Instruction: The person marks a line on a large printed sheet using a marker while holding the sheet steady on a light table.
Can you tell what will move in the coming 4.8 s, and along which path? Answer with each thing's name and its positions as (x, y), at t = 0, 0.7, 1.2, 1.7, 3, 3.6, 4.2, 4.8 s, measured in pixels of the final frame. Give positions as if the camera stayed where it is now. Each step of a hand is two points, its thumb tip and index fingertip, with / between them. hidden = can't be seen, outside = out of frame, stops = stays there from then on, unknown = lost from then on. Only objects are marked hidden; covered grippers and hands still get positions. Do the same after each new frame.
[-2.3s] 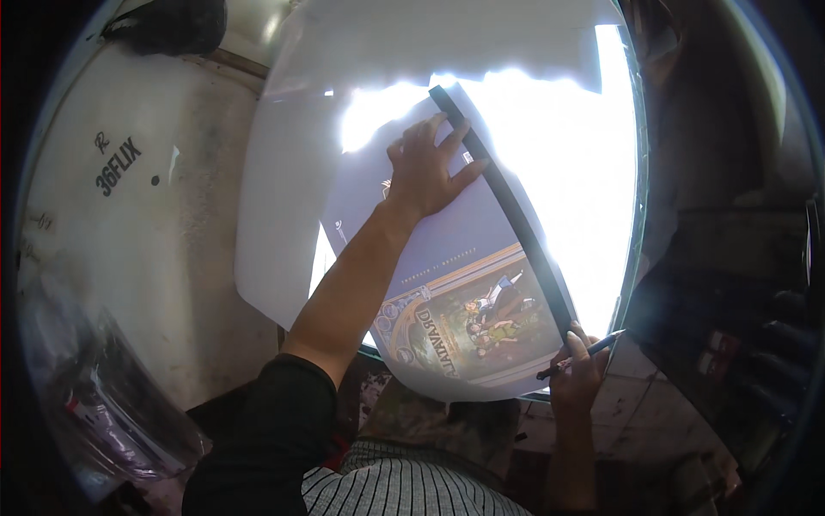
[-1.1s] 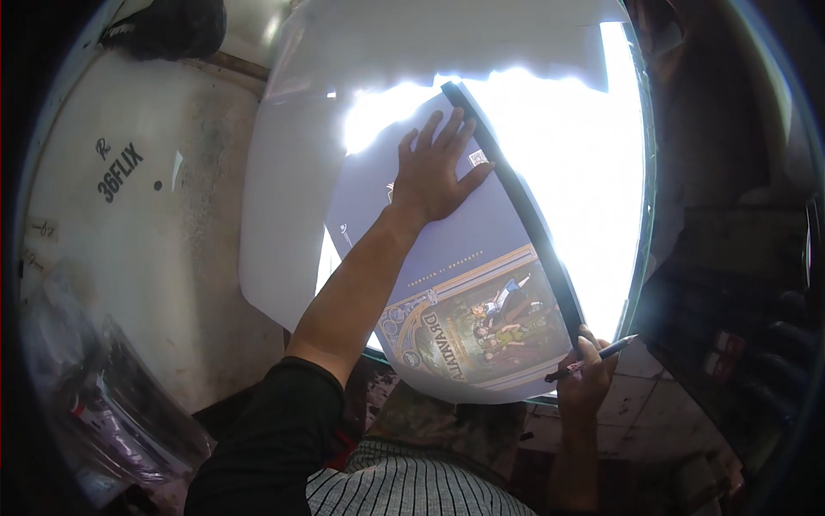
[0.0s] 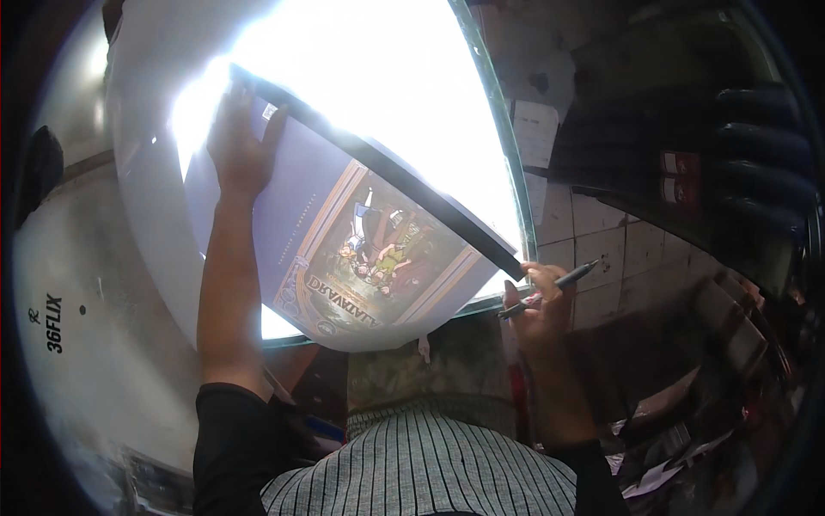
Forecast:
long black ruler: (384, 166) (391, 179) (380, 153) (367, 146) (375, 164) (385, 175) (388, 174) (366, 145)
marker pen: (550, 289) (547, 289) (558, 286) (550, 284) (550, 282) (545, 286) (544, 286) (395, 32)
right hand: (509, 281)/(531, 268) (506, 281)/(526, 270) (511, 273)/(537, 264) (515, 269)/(535, 263) (507, 278)/(528, 270) (500, 277)/(525, 265) (501, 278)/(525, 266) (352, 41)/(358, 24)

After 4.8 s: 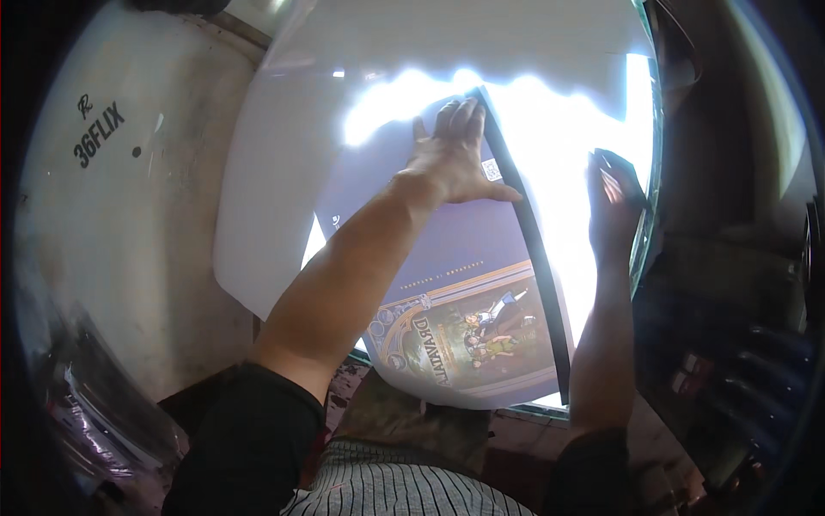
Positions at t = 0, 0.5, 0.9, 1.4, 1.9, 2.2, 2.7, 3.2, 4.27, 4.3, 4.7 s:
long black ruler: (534, 239) (533, 242) (532, 246) (527, 252) (575, 252) (618, 254) (566, 274) (582, 269) (536, 272) stops
marker pen: (619, 181) (525, 85) (578, 227) (618, 405) (603, 393) (615, 412) (577, 429) (584, 430) (566, 428) stops
large purple printed sheet: (445, 271) (445, 271) (445, 271) (445, 271) (468, 250) (482, 246) (506, 254) (521, 257) (535, 254) stops
right hand: (589, 161)/(597, 148) (493, 76)/(493, 76) (548, 226)/(549, 220) (595, 390)/(622, 380) (599, 374)/(616, 369) (605, 393)/(616, 391) (561, 410)/(583, 406) (569, 415)/(589, 410) (549, 416)/(565, 407) stops

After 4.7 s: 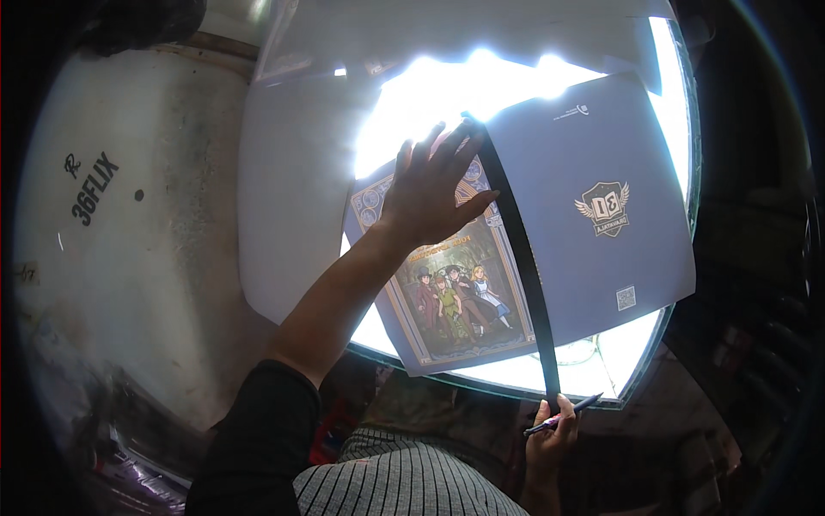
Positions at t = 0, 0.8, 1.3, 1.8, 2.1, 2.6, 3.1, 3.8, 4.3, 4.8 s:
long black ruler: (525, 258) (522, 256) (522, 256) (521, 257) (516, 268) (520, 272) (521, 271) (523, 275) (522, 273) (517, 267)
left hand: (492, 192)/(474, 133) (490, 191)/(472, 129) (491, 192)/(472, 129) (492, 195)/(473, 130) (495, 214)/(476, 122) (497, 223)/(480, 129) (491, 213)/(491, 132) (501, 223)/(481, 126) (502, 226)/(478, 125) (505, 228)/(475, 125)
right hand: (546, 402)/(561, 395) (544, 402)/(559, 395) (544, 401)/(559, 395) (541, 403)/(557, 395) (533, 417)/(538, 399) (537, 412)/(544, 396) (541, 409)/(547, 395) (543, 409)/(547, 397) (538, 409)/(543, 398) (536, 410)/(540, 397)

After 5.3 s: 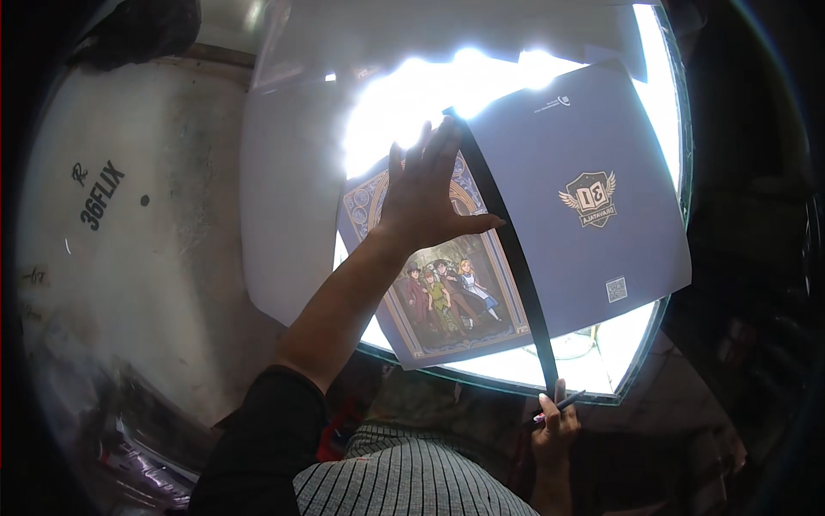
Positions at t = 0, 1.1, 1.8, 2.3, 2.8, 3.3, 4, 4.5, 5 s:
marker pen: (557, 408) (539, 109) (588, 381) (562, 409) (556, 409) (550, 404) (551, 404) (548, 407) (555, 406)
left hand: (492, 225)/(456, 119) (516, 230)/(465, 123) (504, 226)/(450, 118) (487, 221)/(451, 134) (486, 223)/(457, 137) (488, 222)/(460, 136) (488, 220)/(463, 133) (493, 226)/(457, 138) (502, 236)/(462, 138)
right hand: (543, 402)/(543, 394) (492, 112)/(490, 114) (562, 357)/(568, 353) (547, 409)/(563, 389) (544, 408)/(556, 387) (542, 404)/(558, 384) (545, 406)/(558, 385) stops

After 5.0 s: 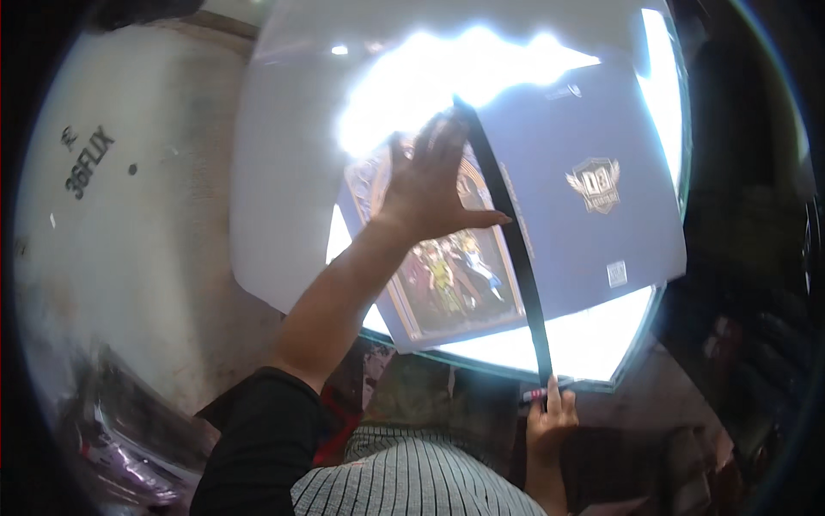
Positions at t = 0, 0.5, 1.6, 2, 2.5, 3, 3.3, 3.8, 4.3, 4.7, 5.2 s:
long black ruler: (517, 246) (509, 250) (521, 260) (493, 220) (502, 194) (527, 202) (530, 201) (532, 207) (552, 230) (567, 252) (539, 223)
marker pen: (547, 392) (630, 379) (576, 437) (564, 344) (557, 338) (580, 343) (579, 345) (578, 340) (544, 393) (517, 422) (514, 399)
large purple printed sheet: (516, 213) (516, 213) (516, 213) (493, 194) outside outside stops
large purple printed sheet: hidden hidden hidden hidden hidden hidden (331, 220) (439, 213) (432, 207) (430, 209) (422, 207)
plain white paper sheet: (284, 183) (284, 183) (284, 183) (284, 183) (284, 183) (284, 183) (259, 199) (348, 181) (370, 201) stops
left hand: (498, 216)/(463, 117) (494, 220)/(450, 113) (501, 223)/(461, 116) (428, 166)/(387, 109) unknown
right hand: (541, 393)/(553, 372) (628, 363)/(631, 351) (568, 412)/(572, 411) (525, 330)/(580, 315) (512, 323)/(575, 305) (531, 328)/(588, 313) (535, 327)/(588, 313) (532, 322)/(586, 309) (538, 363)/(582, 386) (518, 393)/(528, 399) (504, 374)/(519, 380)

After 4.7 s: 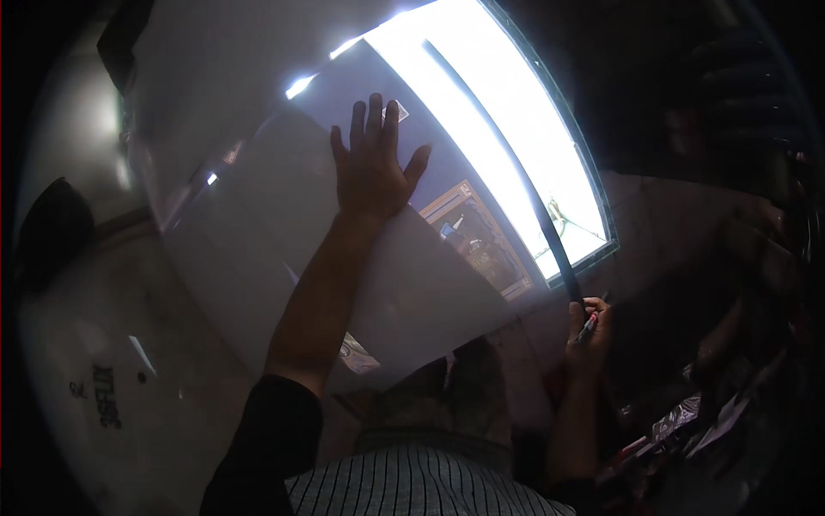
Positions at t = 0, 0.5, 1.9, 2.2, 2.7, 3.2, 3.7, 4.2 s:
long black ruler: (518, 168) (480, 165) (457, 158) (455, 157) (456, 155) (458, 156) stops
marker pen: (590, 324) (573, 308) (564, 299) (567, 298) (565, 296) (565, 298) (554, 308) (557, 305)
left hand: (424, 144)/(391, 100) (418, 134)/(392, 97) (406, 112)/(361, 73) (404, 113)/(360, 75) (403, 112)/(360, 75) (411, 119)/(360, 75) (413, 126)/(356, 74) (415, 125)/(354, 73)
right hand: (572, 301)/(584, 300) (549, 297)/(564, 292) (541, 284)/(558, 274) stops

